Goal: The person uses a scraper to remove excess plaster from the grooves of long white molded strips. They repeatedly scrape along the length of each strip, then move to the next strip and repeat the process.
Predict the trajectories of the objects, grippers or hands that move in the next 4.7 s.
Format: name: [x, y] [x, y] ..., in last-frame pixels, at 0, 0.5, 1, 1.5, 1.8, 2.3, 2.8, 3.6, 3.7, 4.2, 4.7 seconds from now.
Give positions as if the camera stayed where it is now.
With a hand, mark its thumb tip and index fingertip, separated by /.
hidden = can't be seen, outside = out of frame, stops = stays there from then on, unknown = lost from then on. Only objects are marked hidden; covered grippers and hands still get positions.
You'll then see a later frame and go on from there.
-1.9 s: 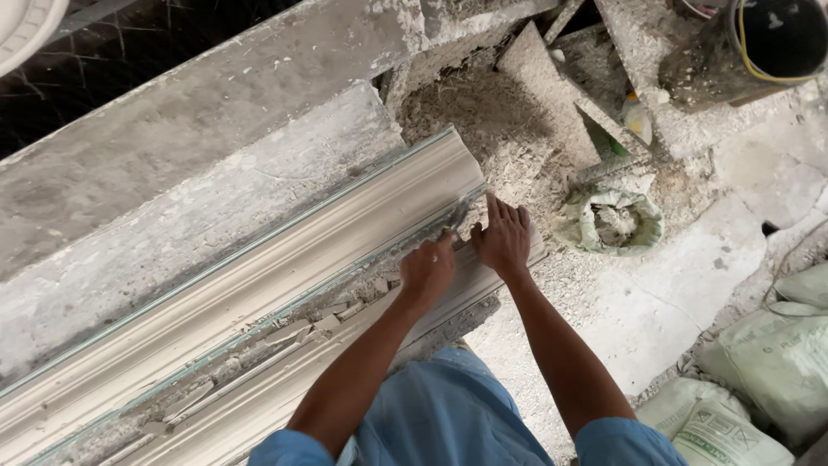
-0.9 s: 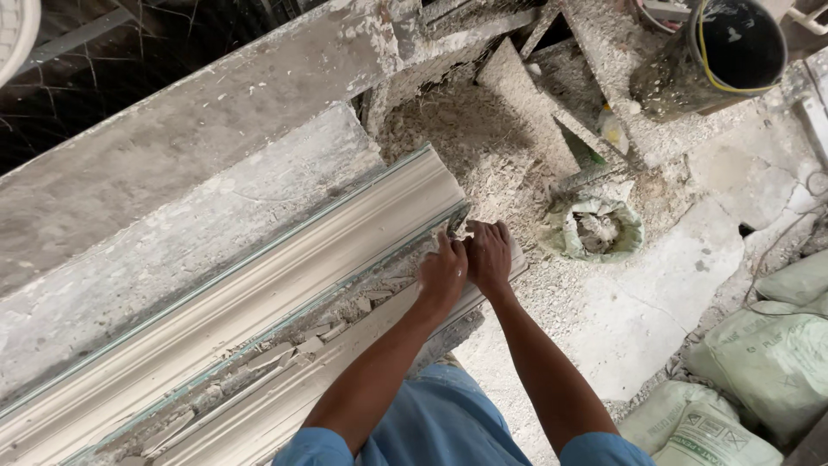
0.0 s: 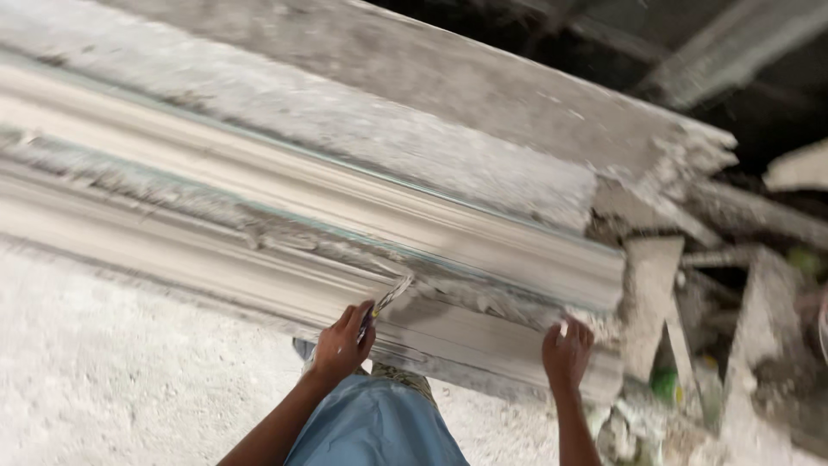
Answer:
metal scraper with purple handle: [373, 315] [199, 347] [7, 456] outside outside outside outside outside outside outside outside
left hand: [372, 325]/[371, 301] [209, 367]/[194, 346] [17, 460]/[19, 452] outside outside outside outside outside outside outside outside
right hand: [557, 324]/[562, 315] [323, 291]/[335, 299] [111, 309]/[135, 307] outside outside outside outside outside outside outside outside

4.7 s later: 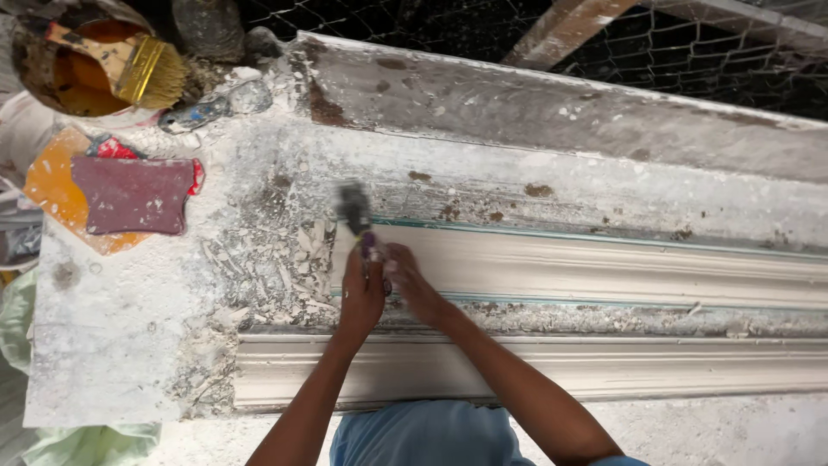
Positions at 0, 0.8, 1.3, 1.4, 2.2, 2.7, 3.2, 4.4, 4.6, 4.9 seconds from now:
metal scraper with purple handle: [362, 233] [455, 224] [464, 237] [522, 239] [552, 225] [496, 230] [633, 237] [698, 243] [774, 253] [682, 234]
left hand: [374, 258]/[376, 245] [438, 236]/[453, 216] [444, 255]/[460, 245] [499, 251]/[515, 244] [546, 226]/[548, 215] [460, 241]/[486, 230] [651, 238]/[634, 226] [684, 253]/[681, 248] [761, 258]/[773, 251] [677, 241]/[678, 227]
right hand: [384, 282]/[379, 270] [583, 304]/[612, 288] [574, 300]/[605, 286] [577, 300]/[605, 284] [572, 293]/[604, 280] [551, 292]/[580, 281] [605, 307]/[625, 281] [645, 305]/[667, 291] [654, 322]/[676, 293] [757, 302]/[775, 284]

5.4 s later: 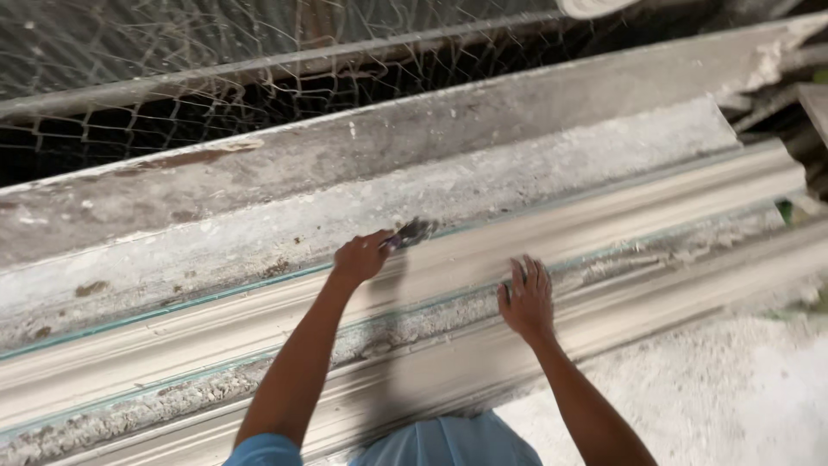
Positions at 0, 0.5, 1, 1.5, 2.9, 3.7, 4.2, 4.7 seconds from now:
metal scraper with purple handle: [399, 238] [408, 247] [485, 218] [500, 215] [514, 220] [610, 198] [631, 193] [730, 169]
left hand: [391, 245]/[392, 229] [375, 261]/[399, 247] [490, 213]/[470, 225] [496, 218]/[495, 205] [496, 228]/[520, 211] [600, 213]/[600, 197] [624, 206]/[618, 194] [714, 175]/[714, 171]
right hand: [501, 285]/[513, 260] [490, 286]/[505, 258] [565, 281]/[566, 256] [614, 266]/[618, 241] [722, 234]/[731, 213] [700, 235]/[718, 214] [700, 235]/[716, 213] [701, 235]/[711, 209]

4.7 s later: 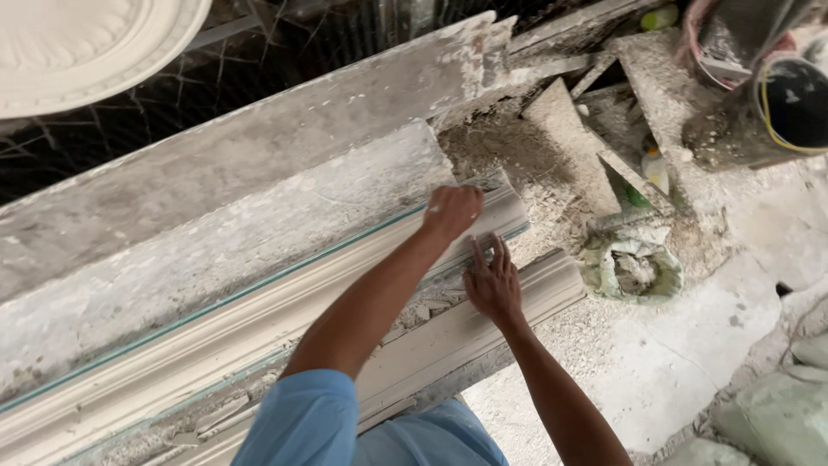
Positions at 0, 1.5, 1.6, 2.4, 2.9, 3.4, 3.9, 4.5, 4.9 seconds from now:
metal scraper with purple handle: [480, 192] [341, 274] [286, 337] outside outside outside outside outside outside
left hand: [464, 201]/[465, 196] [340, 303]/[330, 270] [300, 367]/[276, 342] outside outside outside outside outside outside
right hand: [465, 268]/[476, 236] [478, 255]/[485, 227] [481, 252]/[489, 222] outside outside outside outside outside outside

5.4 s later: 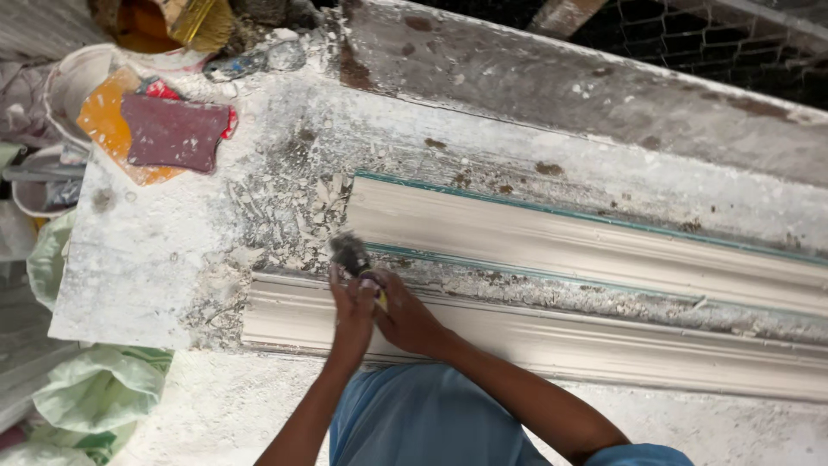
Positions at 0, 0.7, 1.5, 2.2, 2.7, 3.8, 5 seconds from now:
metal scraper with purple handle: [364, 273] [396, 253] [393, 242] [471, 263] [576, 296] [518, 248] [610, 287]
left hand: [367, 289]/[339, 270] [365, 263]/[390, 247] [374, 243]/[392, 242] [449, 270]/[468, 256] [567, 299]/[565, 286] [515, 255]/[503, 241] [594, 292]/[607, 281]
right hand: [371, 305]/[374, 268] [577, 301]/[598, 287] [587, 311]/[605, 292] [577, 304]/[596, 285] [573, 302]/[589, 289] [682, 307]/[699, 294] [671, 313]/[691, 297]

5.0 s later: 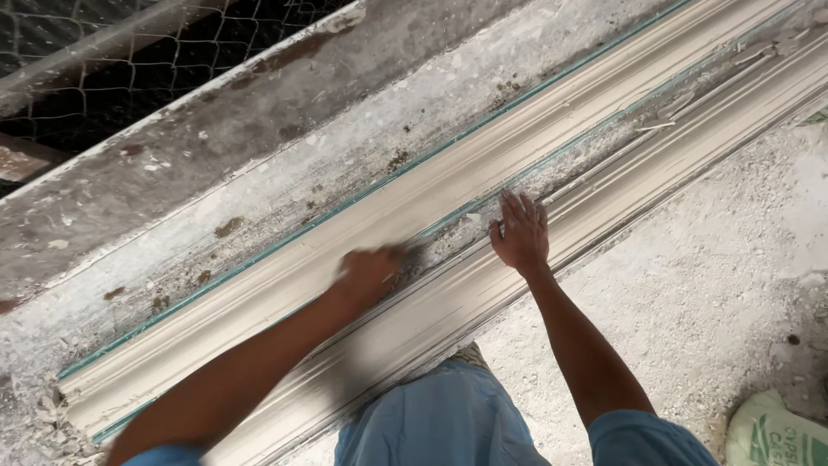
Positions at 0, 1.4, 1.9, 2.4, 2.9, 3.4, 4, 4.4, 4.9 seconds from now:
metal scraper with purple handle: [402, 255] [459, 212] [572, 142] [564, 147] [533, 168] [626, 116] [672, 91] [667, 99] [655, 99]
left hand: [389, 272]/[399, 251] [442, 228]/[448, 206] [565, 148]/[564, 139] [555, 168]/[558, 146] [522, 184]/[533, 159] [614, 140]/[615, 120] [656, 112]/[657, 101] [657, 123]/[662, 93] [643, 119]/[657, 88]
right hand: [493, 220]/[502, 191] [595, 158]/[594, 132] [606, 148]/[609, 128] [600, 160]/[599, 146] [693, 86]/[701, 60] [705, 86]/[709, 64] [715, 77]/[718, 58] [704, 86]/[706, 80] [806, 25]/[807, 6]

